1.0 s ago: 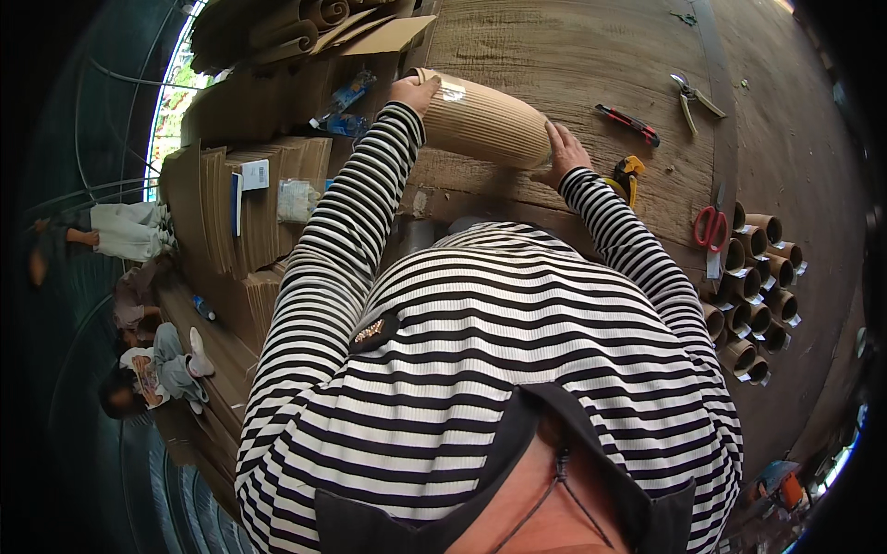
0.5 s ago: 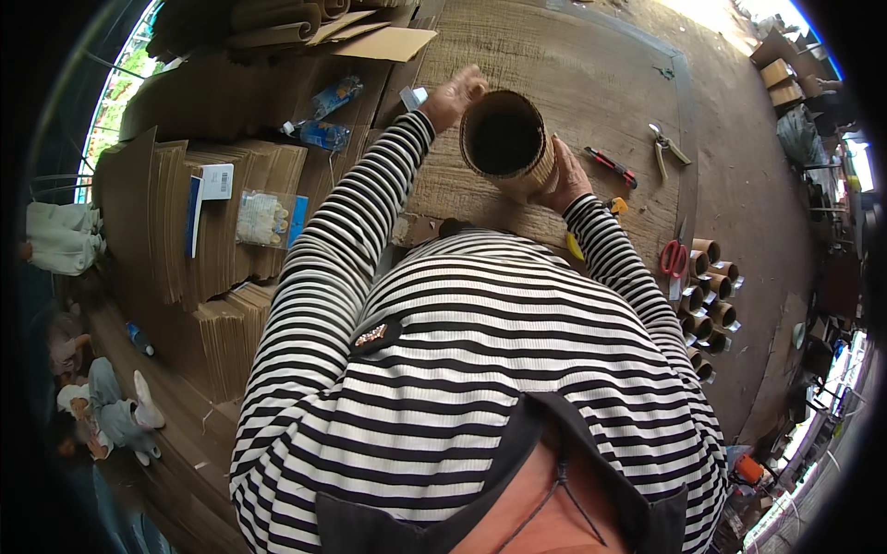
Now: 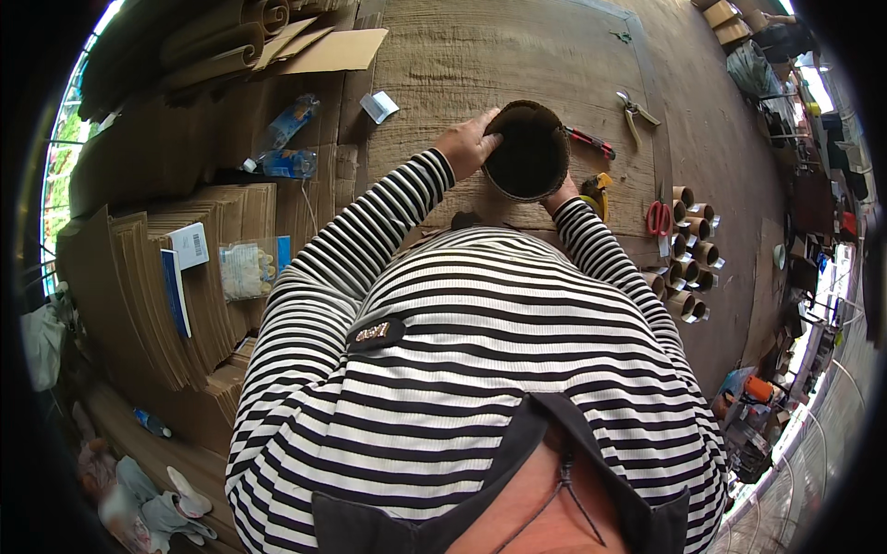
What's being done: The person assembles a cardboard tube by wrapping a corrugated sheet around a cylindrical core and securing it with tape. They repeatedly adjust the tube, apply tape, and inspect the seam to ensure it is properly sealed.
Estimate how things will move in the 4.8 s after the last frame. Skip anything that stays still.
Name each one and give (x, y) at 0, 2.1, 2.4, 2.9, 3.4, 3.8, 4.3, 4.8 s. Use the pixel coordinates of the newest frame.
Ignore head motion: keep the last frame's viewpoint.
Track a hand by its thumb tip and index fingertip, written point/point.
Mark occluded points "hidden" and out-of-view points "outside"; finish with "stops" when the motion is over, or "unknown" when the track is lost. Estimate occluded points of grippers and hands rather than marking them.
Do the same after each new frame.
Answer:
cardboard-wrapped tube with plastic-covered end: (527, 151) (427, 196) (416, 199) (417, 200) (366, 189) stops
curled corrugated cardboard sheet: (211, 66) (211, 66) (211, 66) (223, 50) (356, 79) (398, 104) (416, 127) (373, 137)
left hand: (500, 138)/(495, 109) (374, 209)/(381, 200) (327, 134)/(324, 119) (272, 68)/(276, 60) (325, 111)/(310, 79) (340, 106)/(340, 89) (354, 159)/(347, 164) (363, 234)/(361, 231)
right hand: (522, 186)/(544, 142) (485, 202)/(464, 148) (480, 207)/(465, 156) (477, 196)/(469, 161) (437, 55)/(432, 60) (493, 99)/(494, 101) (468, 82)/(484, 70) (418, 98)/(417, 84)

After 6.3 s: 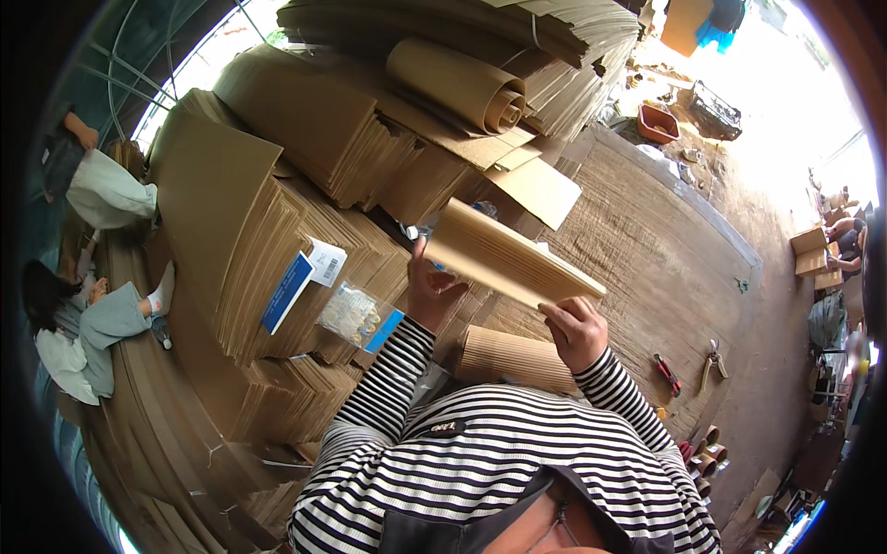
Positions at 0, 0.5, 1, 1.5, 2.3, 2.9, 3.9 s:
cardboard-wrapped tube with plastic-covered end: (517, 360) (517, 360) (517, 360) (517, 360) hidden hidden (642, 382)
curled corrugated cardboard sheet: (510, 259) (539, 305) (618, 372) (596, 397) (520, 359) (517, 361) (520, 342)
left hand: (461, 283)/(428, 247) (460, 312)/(462, 301) (532, 387)/(541, 371) (539, 432)/(542, 417) (471, 380)/(452, 371) (494, 385)/(491, 358) (541, 384)/(586, 359)
right hand: (553, 318)/(543, 309) (609, 358)/(612, 340) (692, 389)/(697, 380) (663, 373)/(664, 373) (582, 322)/(590, 319) (566, 385)/(592, 347) (569, 372)/(588, 346)

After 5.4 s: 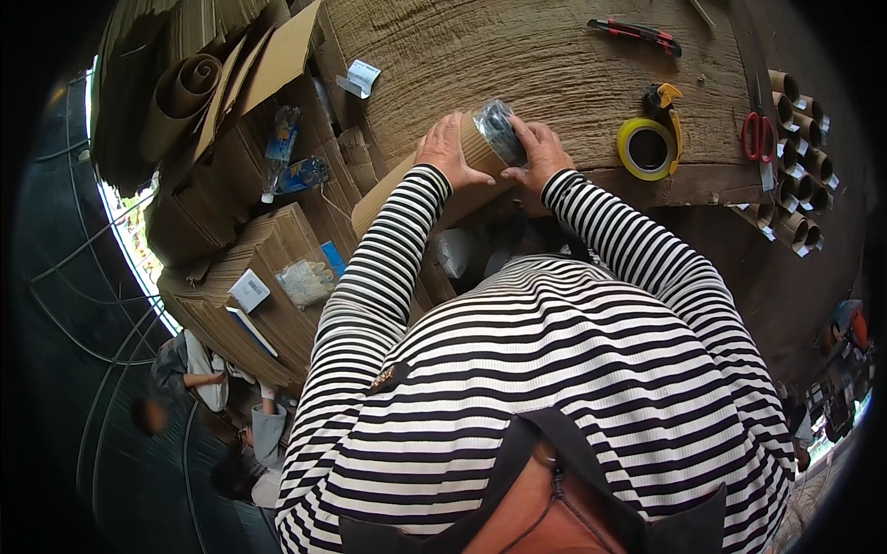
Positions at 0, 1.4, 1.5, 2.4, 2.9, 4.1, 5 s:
cardboard-wrapped tube with plastic-covered end: (488, 134) hidden hidden hidden hidden (349, 236) (347, 245)
curled corrugated cardboard sheet: (427, 186) (473, 174) (475, 174) (476, 151) (481, 156) (480, 229) (478, 243)
left hand: (489, 183)/(455, 110) (507, 181)/(458, 138) (459, 188)/(411, 162) (386, 149)/(394, 140) (392, 180)/(411, 176) (447, 286)/(430, 183) (448, 295)/(429, 191)
right hand: (509, 174)/(511, 119) (572, 160)/(538, 96) (575, 163)/(539, 96) (591, 169)/(563, 95) (603, 177)/(578, 96) unknown

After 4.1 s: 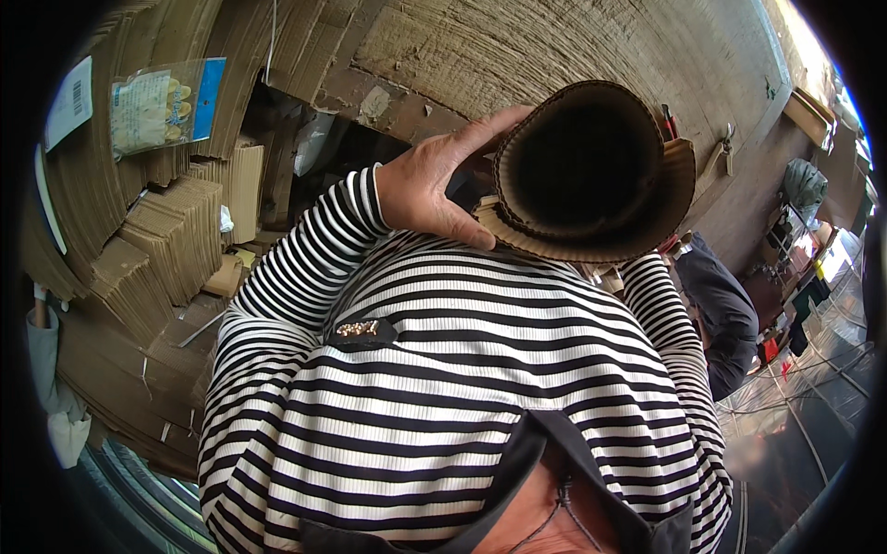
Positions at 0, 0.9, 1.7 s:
cardboard-wrapped tube with plastic-covered end: (579, 161) (577, 175) (614, 164)
curled corrugated cardboard sheet: (610, 241) (608, 256) (625, 261)
left hand: (489, 258)/(522, 110) (484, 269)/(524, 122) (561, 114)/(570, 75)

